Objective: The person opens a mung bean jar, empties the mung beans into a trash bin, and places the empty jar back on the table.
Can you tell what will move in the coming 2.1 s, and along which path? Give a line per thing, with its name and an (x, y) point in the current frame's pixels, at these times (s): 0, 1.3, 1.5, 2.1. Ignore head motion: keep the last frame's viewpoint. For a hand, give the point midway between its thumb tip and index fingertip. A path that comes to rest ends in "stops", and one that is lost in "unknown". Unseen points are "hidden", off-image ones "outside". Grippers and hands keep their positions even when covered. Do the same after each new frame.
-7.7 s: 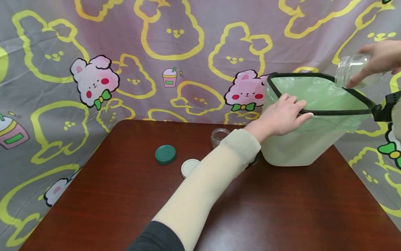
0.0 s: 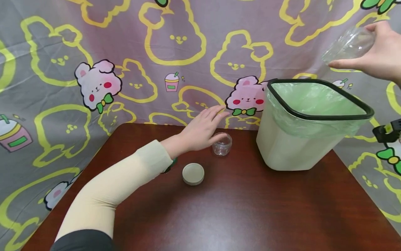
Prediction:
large clear jar: (348, 47) (276, 93) (265, 105) (238, 143)
left hand: (228, 124) (187, 137) (187, 140) (183, 149)
right hand: (353, 44) (275, 93) (265, 104) (239, 143)

